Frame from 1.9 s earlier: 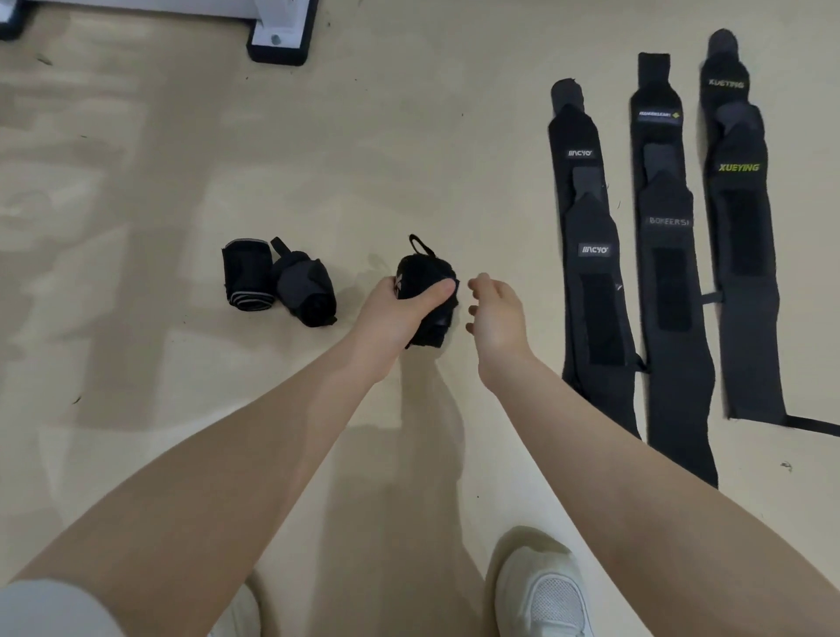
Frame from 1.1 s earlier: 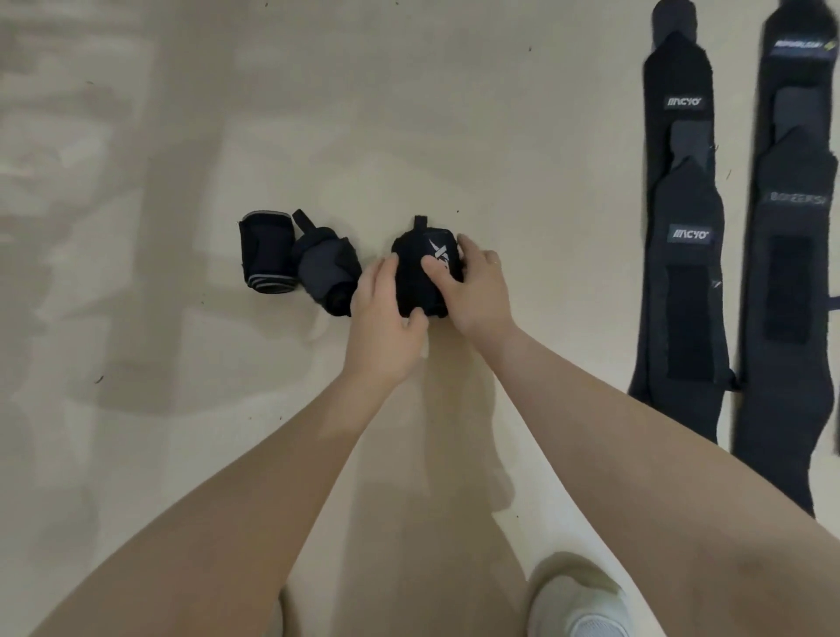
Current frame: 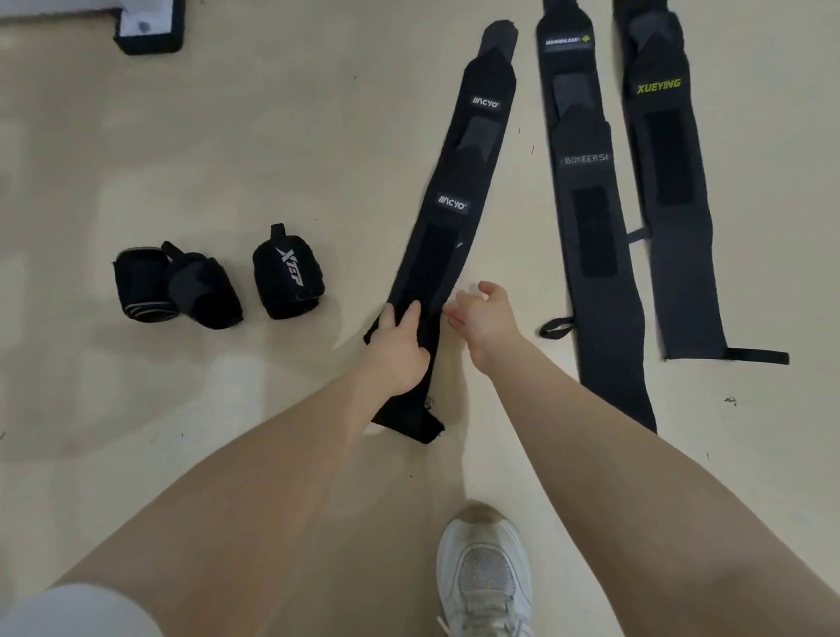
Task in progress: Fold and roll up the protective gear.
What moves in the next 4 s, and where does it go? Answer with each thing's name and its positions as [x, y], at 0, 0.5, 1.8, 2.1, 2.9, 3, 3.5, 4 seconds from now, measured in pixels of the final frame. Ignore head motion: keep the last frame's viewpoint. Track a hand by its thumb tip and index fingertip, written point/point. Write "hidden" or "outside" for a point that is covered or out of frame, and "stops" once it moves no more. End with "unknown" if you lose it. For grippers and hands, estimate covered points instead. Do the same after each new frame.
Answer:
black INCYO wrist wrap pair: [444, 236] [397, 232] [380, 265] [384, 275] [394, 281] [393, 280] [393, 269] [393, 280]
left hand: [421, 345]/[414, 295] [435, 309]/[417, 289] [383, 386]/[394, 366] [385, 428]/[394, 427] [382, 384]/[404, 366] [382, 396]/[411, 365] [405, 446]/[407, 385] [383, 427]/[390, 415]
right hand: [456, 295]/[476, 288] [405, 280]/[389, 225] [394, 387]/[385, 387] [406, 442]/[423, 423] [428, 461]/[428, 444] [427, 456]/[424, 445] [422, 440]/[428, 463] [427, 468]/[424, 451]

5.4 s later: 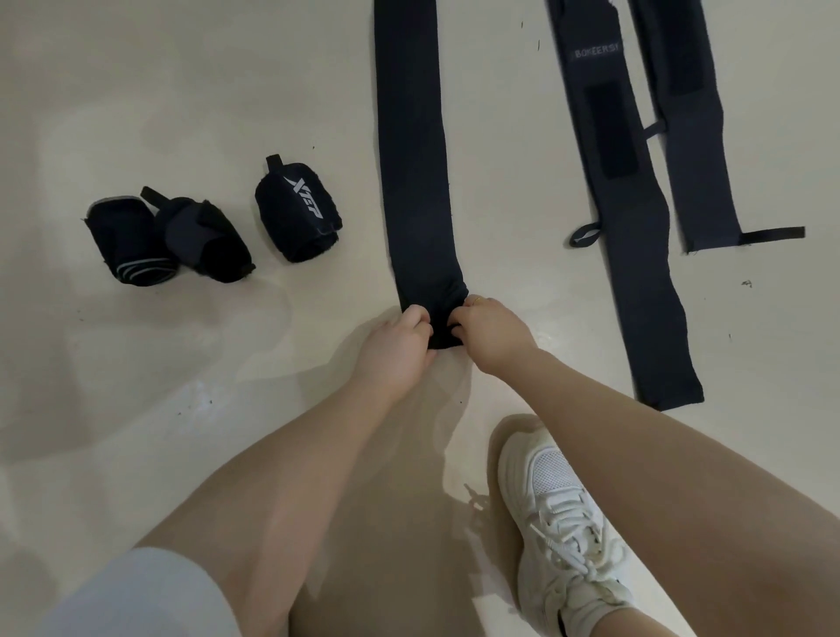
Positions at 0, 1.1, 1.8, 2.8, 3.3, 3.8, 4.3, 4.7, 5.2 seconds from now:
black INCYO wrist wrap pair: [416, 181] [411, 157] [413, 150] [414, 149] [401, 154] [413, 143] [412, 138] [416, 126] [446, 164]
left hand: [435, 342]/[423, 325] [410, 286]/[403, 293] [400, 282]/[394, 277] [417, 262]/[414, 251] [408, 256]/[406, 263] [409, 244]/[394, 236] [405, 219]/[396, 230] [410, 223]/[408, 202] [414, 298]/[414, 236]
right hand: [460, 321]/[451, 319] [446, 293]/[443, 279] [417, 272]/[435, 260] [431, 270]/[436, 252] [426, 272]/[430, 269] [435, 242]/[439, 233] [428, 247]/[425, 235] [426, 222]/[429, 209] [424, 254]/[431, 263]

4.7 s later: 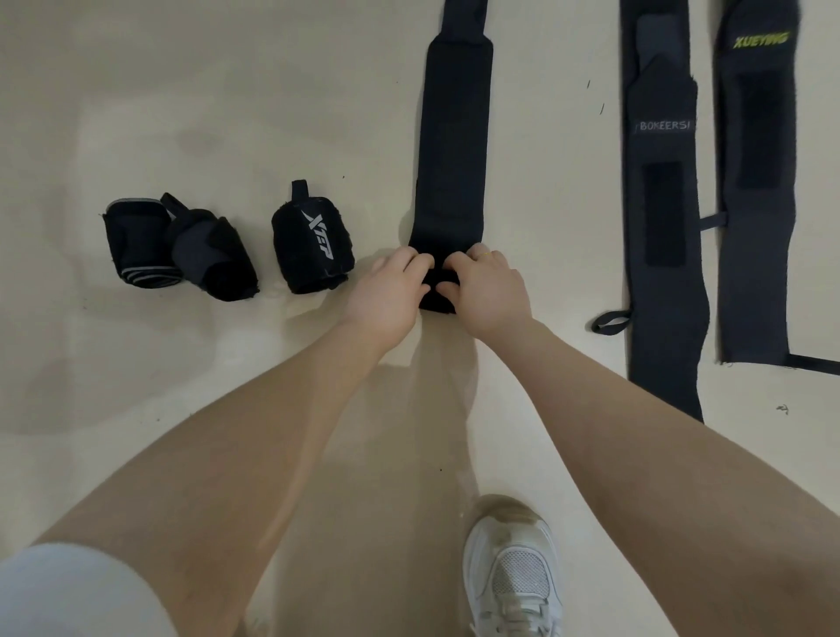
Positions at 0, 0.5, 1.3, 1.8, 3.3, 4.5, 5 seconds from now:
black INCYO wrist wrap pair: [450, 177] [474, 223] [468, 300] [424, 348] [429, 342] [189, 312] [188, 321]
left hand: [424, 277]/[427, 252] [413, 354]/[426, 288] [385, 325]/[368, 284] [356, 341]/[356, 316] [345, 352]/[323, 287] [150, 279]/[149, 215] [80, 186]/[161, 179]
right hand: [442, 276]/[448, 261] [433, 310]/[440, 318] [395, 355]/[400, 379] [420, 345]/[411, 303] [487, 350]/[479, 317] [140, 200]/[173, 200] [140, 285]/[60, 205]

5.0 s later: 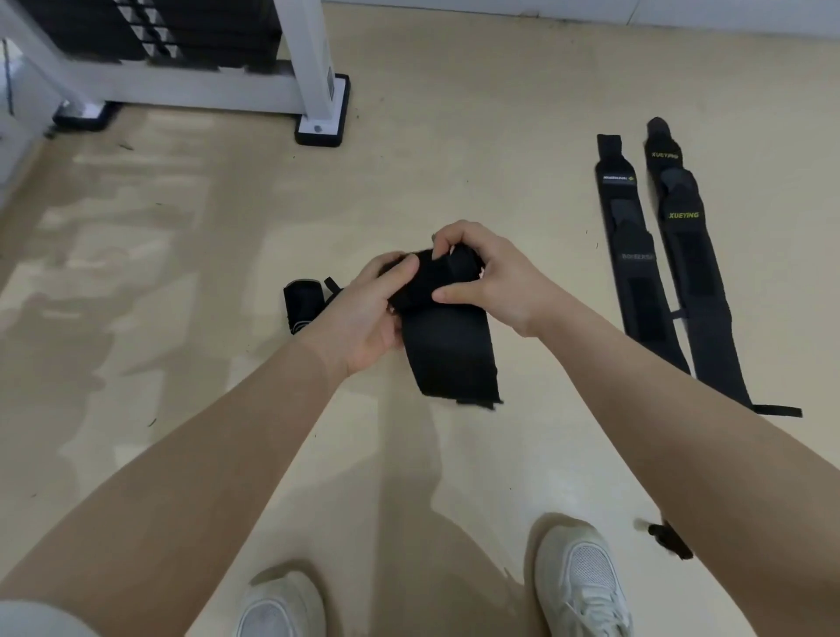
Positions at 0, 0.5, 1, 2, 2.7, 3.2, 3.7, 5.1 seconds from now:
black INCYO wrist wrap pair: [444, 315] [447, 318] [439, 320] [434, 322] [426, 299] [435, 348] [440, 311] [509, 329]
left hand: [417, 253]/[430, 255] [439, 284]/[400, 230] [430, 285]/[437, 284] [423, 304]/[431, 300] [432, 308]/[422, 287] [430, 318]/[423, 293] [430, 289]/[452, 299] [485, 321]/[450, 298]
right hand: [432, 295]/[434, 256] [443, 286]/[446, 254] [448, 306]/[446, 256] [435, 332]/[428, 267] [451, 282]/[443, 248] [426, 345]/[425, 350] [425, 274]/[432, 276] [501, 325]/[526, 318]

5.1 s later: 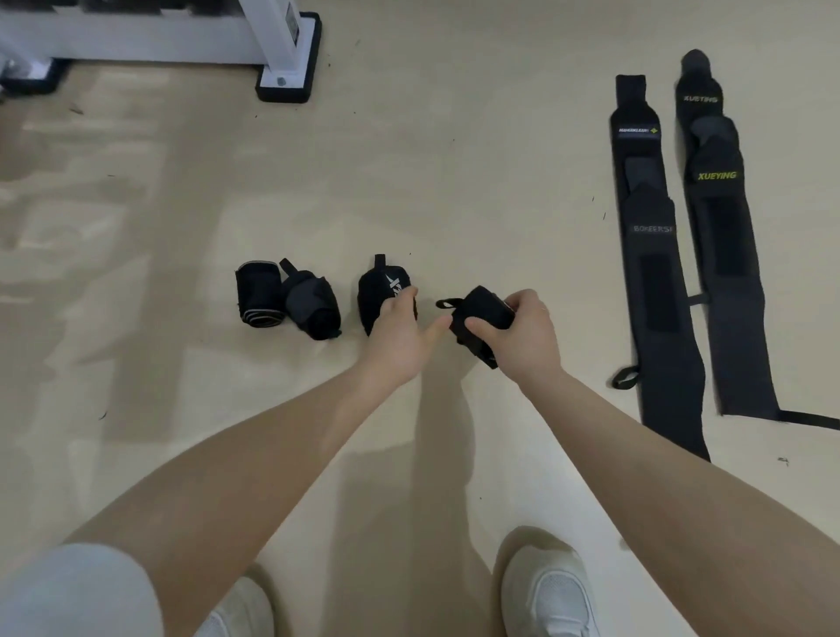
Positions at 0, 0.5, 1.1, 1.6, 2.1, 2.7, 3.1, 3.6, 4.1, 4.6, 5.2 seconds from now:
black INCYO wrist wrap pair: [480, 322] [447, 279] stops
black BOKEERSI wrist wrap pair: [660, 299] [660, 299] [655, 316] [631, 324] [623, 304] [528, 301] [527, 321] [552, 298] [570, 245] [552, 272] [545, 255]
left hand: [448, 314]/[413, 285] [418, 331]/[408, 302] [574, 382]/[578, 344] [583, 371]/[597, 336] [587, 357]/[602, 318] [507, 302]/[514, 324] [491, 402]/[486, 404] [536, 356]/[557, 377] [563, 268]/[565, 259] [528, 351]/[558, 318] [541, 318]/[557, 292]
right hand: [468, 318]/[501, 310] [467, 307]/[457, 296] [678, 400]/[691, 367] [648, 391]/[652, 366] [639, 331]/[641, 322] [508, 336]/[497, 317] [560, 452]/[560, 470] [584, 388]/[586, 386] [614, 290]/[626, 262] [566, 311]/[555, 311] [578, 303]/[567, 302]

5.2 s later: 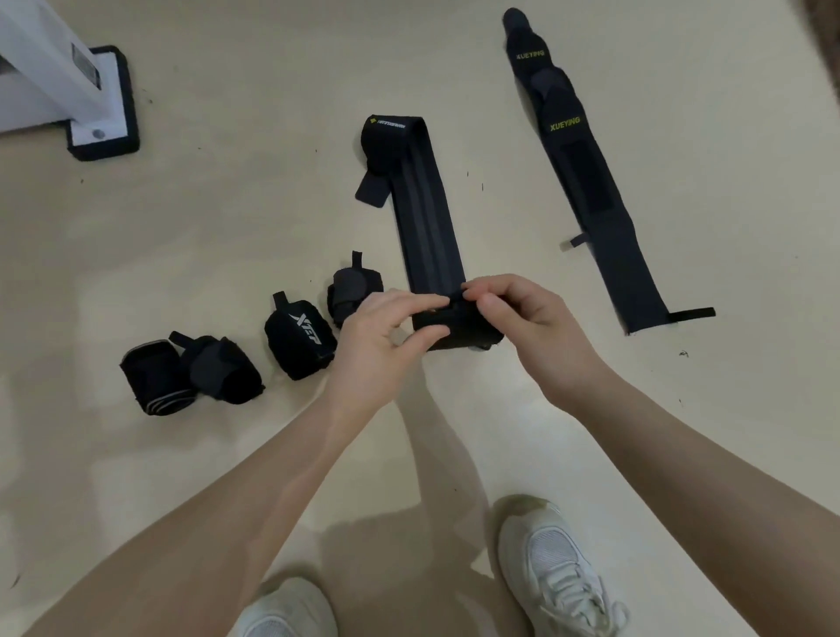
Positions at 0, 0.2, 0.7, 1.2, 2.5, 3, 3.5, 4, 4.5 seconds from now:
black BOKEERSI wrist wrap pair: [433, 256] [432, 263] [432, 267] [415, 270] [426, 274] [427, 288] [424, 282] stops
left hand: [446, 321]/[451, 294] [446, 322]/[435, 289] [443, 318]/[444, 311] [425, 349]/[418, 321] [411, 332]/[418, 314] [432, 372]/[442, 362] [404, 361]/[408, 356] [408, 335]/[416, 340] [426, 356]/[428, 333]
right hand: [473, 299]/[462, 301] [474, 328]/[467, 314] [474, 333]/[472, 316] [457, 319]/[451, 323] [448, 328]/[437, 329] [460, 359]/[432, 364] [411, 351]/[415, 351] [434, 366]/[441, 341] [435, 347]/[443, 357]

